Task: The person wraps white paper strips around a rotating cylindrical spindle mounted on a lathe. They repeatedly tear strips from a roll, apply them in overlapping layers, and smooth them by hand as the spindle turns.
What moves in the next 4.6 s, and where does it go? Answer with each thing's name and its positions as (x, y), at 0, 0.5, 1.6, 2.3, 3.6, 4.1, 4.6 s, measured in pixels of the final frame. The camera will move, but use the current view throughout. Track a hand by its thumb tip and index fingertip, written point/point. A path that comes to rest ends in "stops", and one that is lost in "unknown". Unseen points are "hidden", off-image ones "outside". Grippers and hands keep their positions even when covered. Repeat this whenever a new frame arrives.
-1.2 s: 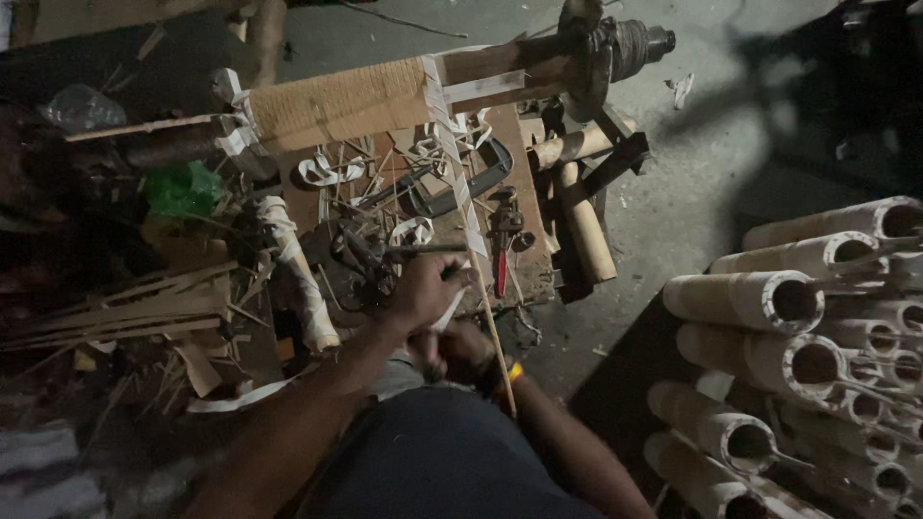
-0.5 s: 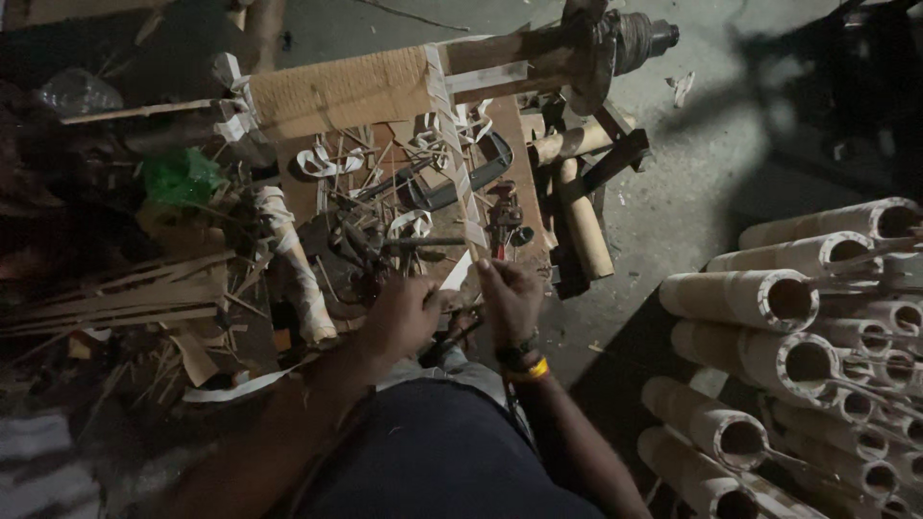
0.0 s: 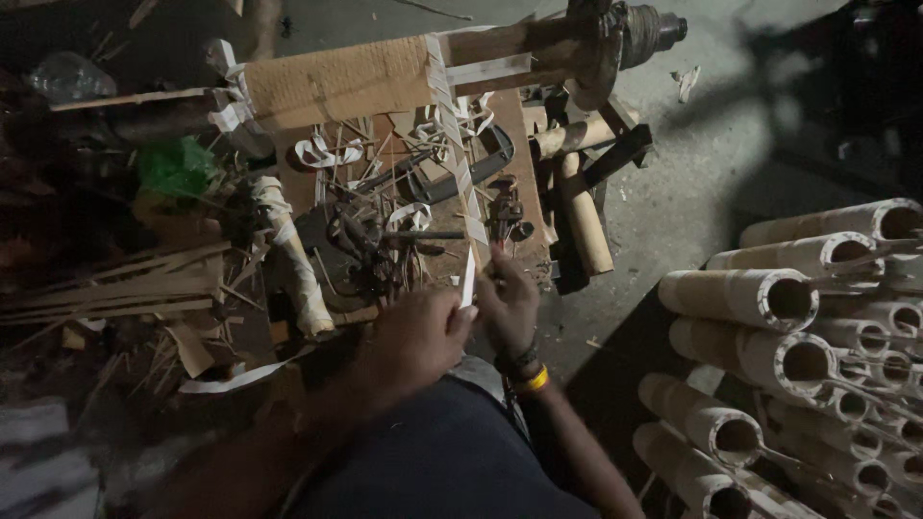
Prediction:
white tape strip: (469, 281) (542, 317) (464, 283) (504, 315) (473, 295) (505, 299) (465, 320)
left hand: (471, 318)/(458, 330) (515, 282)/(498, 296) (462, 291)/(447, 296) (491, 267)/(478, 276) (472, 315)/(461, 324) (479, 290)/(482, 283) (464, 329)/(456, 344)
right hand: (486, 274)/(490, 254) (495, 275)/(493, 256) (497, 279)/(494, 265) (501, 273)/(495, 282) (478, 312)/(486, 291) (488, 294)/(484, 315) (499, 321)/(496, 311)

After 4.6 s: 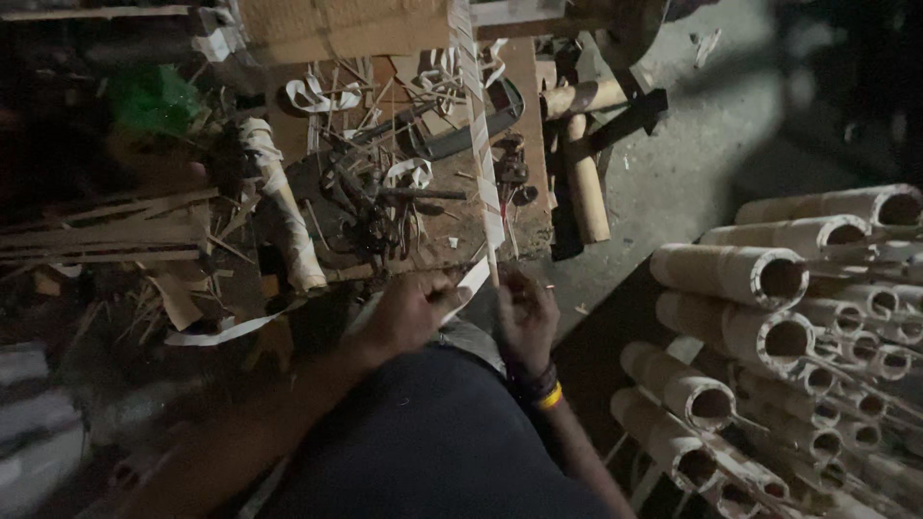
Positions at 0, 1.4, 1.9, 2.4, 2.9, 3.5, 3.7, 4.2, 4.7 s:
white tape strip: (470, 284) (506, 287) (502, 282) (500, 295) (504, 316) (507, 309) (491, 308) (496, 308) (494, 292)
long paper-covered wire: (489, 209) (495, 215) (497, 207) (503, 207) (511, 192) (518, 170) (503, 167) (503, 184) (500, 174)
left hand: (469, 293)/(460, 308) (498, 291)/(497, 282) (515, 330)/(500, 335) (505, 309)/(498, 312) (435, 284)/(423, 278) (238, 108)/(214, 103) (226, 117)/(208, 111) (477, 326)/(495, 314) (463, 316)/(490, 302)
right hand: (505, 288)/(502, 277) (499, 299)/(479, 303) (508, 321)/(514, 299) (509, 323)/(500, 314) (521, 310)/(509, 318) (524, 298)/(510, 307) (507, 296)/(497, 308) (527, 298)/(513, 301) (505, 304)/(506, 291)

